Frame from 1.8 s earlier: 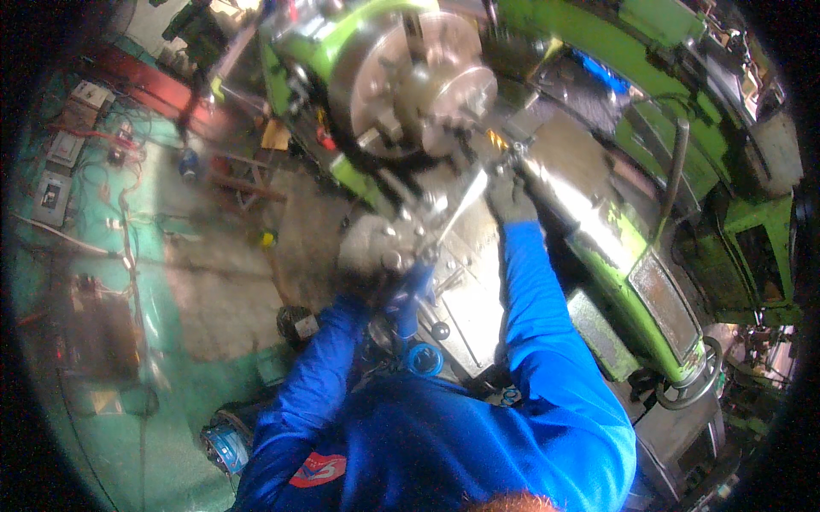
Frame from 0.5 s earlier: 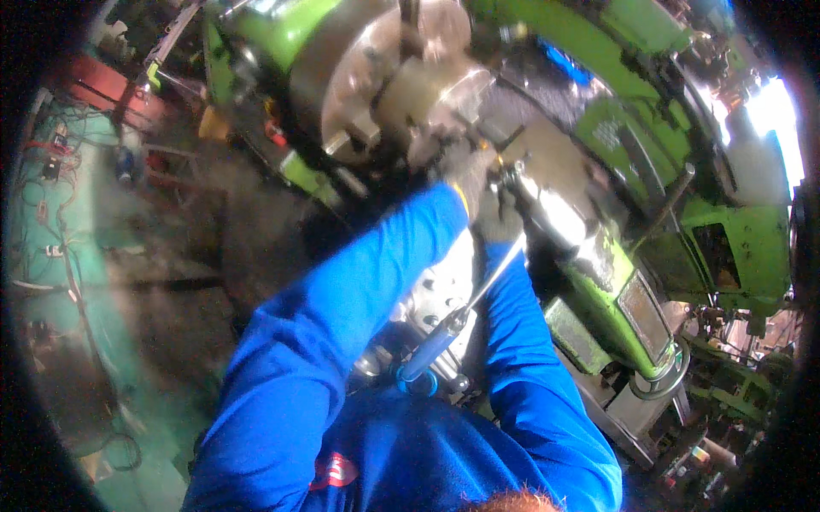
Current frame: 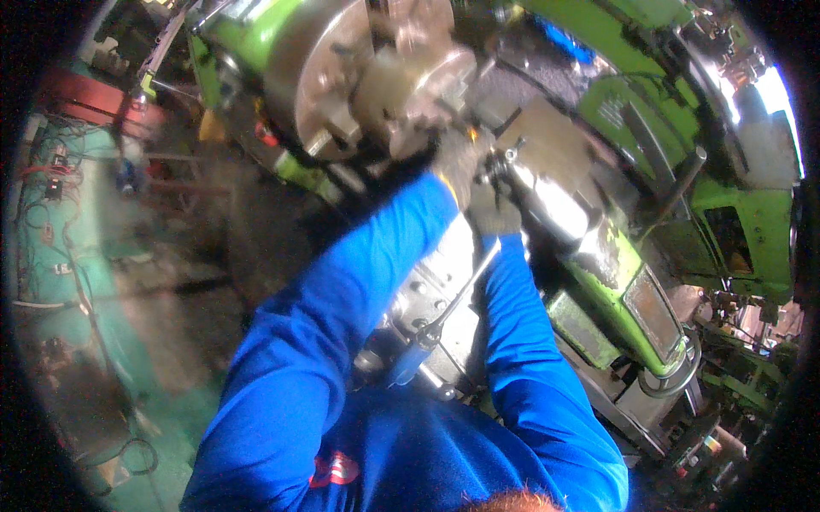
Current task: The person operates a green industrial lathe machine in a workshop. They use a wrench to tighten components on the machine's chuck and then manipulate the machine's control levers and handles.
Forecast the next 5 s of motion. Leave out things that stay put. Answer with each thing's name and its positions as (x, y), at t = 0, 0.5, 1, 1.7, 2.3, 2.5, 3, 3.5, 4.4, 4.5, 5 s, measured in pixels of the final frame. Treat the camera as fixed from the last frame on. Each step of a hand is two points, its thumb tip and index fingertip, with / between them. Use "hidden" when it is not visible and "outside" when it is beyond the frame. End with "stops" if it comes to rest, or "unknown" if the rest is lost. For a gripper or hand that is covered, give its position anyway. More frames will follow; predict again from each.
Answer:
left hand: (490, 131)/(491, 142) (486, 134)/(488, 143) (490, 132)/(491, 143) (486, 136)/(488, 143) (491, 135)/(492, 143) (485, 144)/(483, 147) (490, 141)/(490, 149) (493, 139)/(491, 148) (481, 133)/(486, 139) (477, 145)/(484, 148) (354, 282)/(347, 263)
right hand: (478, 179)/(477, 167) (474, 183)/(468, 171) (484, 177)/(471, 163) (476, 185)/(482, 169) (484, 177)/(485, 166) (476, 182)/(479, 172) (481, 190)/(488, 162) (479, 180)/(486, 161) (498, 184)/(502, 168) (508, 167)/(513, 147) (518, 160)/(525, 150)

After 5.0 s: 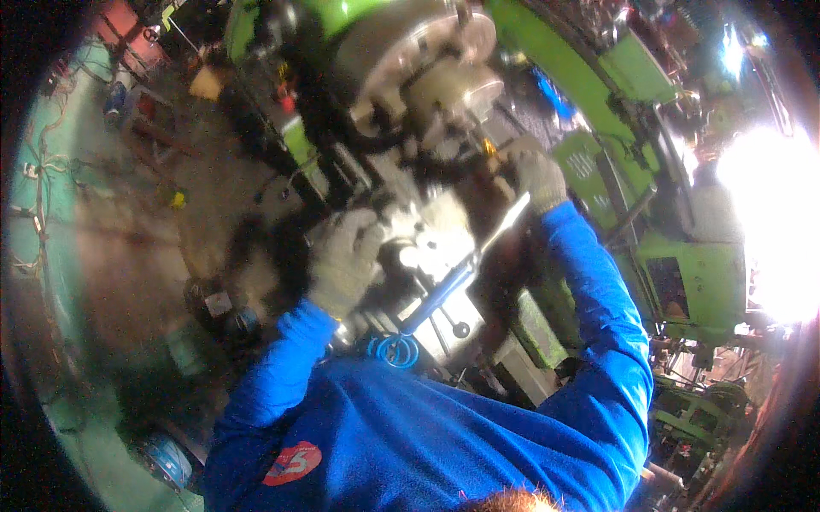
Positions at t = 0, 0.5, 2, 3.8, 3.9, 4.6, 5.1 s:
left hand: (379, 230)/(371, 215) (398, 220)/(395, 209) (396, 217)/(394, 207) (389, 230)/(397, 212) (389, 231)/(398, 211) (401, 224)/(402, 210) (398, 229)/(401, 211)
right hand: (512, 172)/(519, 166) (509, 170)/(515, 159) (507, 167)/(519, 159) (510, 168)/(512, 163) (512, 173)/(515, 169) (511, 170)/(517, 170) (557, 162)/(567, 155)

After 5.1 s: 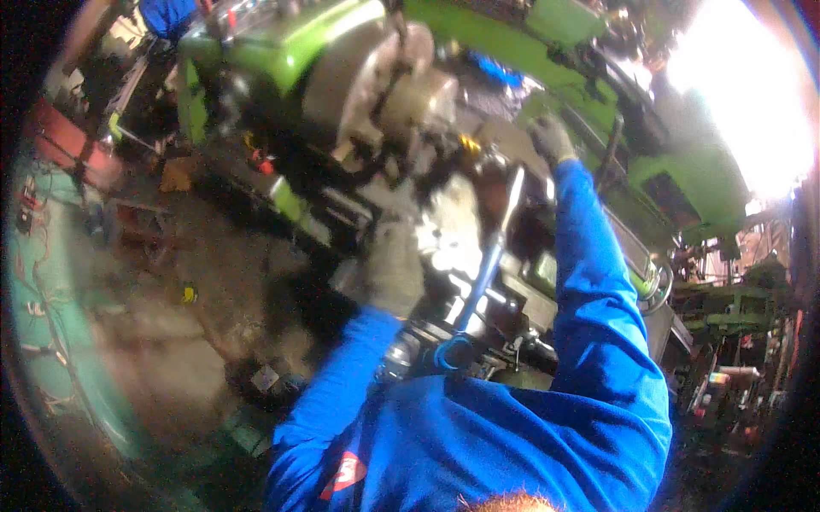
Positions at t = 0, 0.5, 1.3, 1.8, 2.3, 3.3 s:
left hand: (412, 244)/(408, 228) (456, 178)/(441, 170) (452, 173)/(451, 180) (468, 171)/(466, 178) (463, 173)/(458, 179) (463, 182)/(453, 187)
right hand: (523, 129)/(528, 119) (528, 127)/(521, 120) (475, 133)/(471, 134) (473, 134)/(466, 134) (477, 137)/(472, 141) (477, 136)/(469, 135)

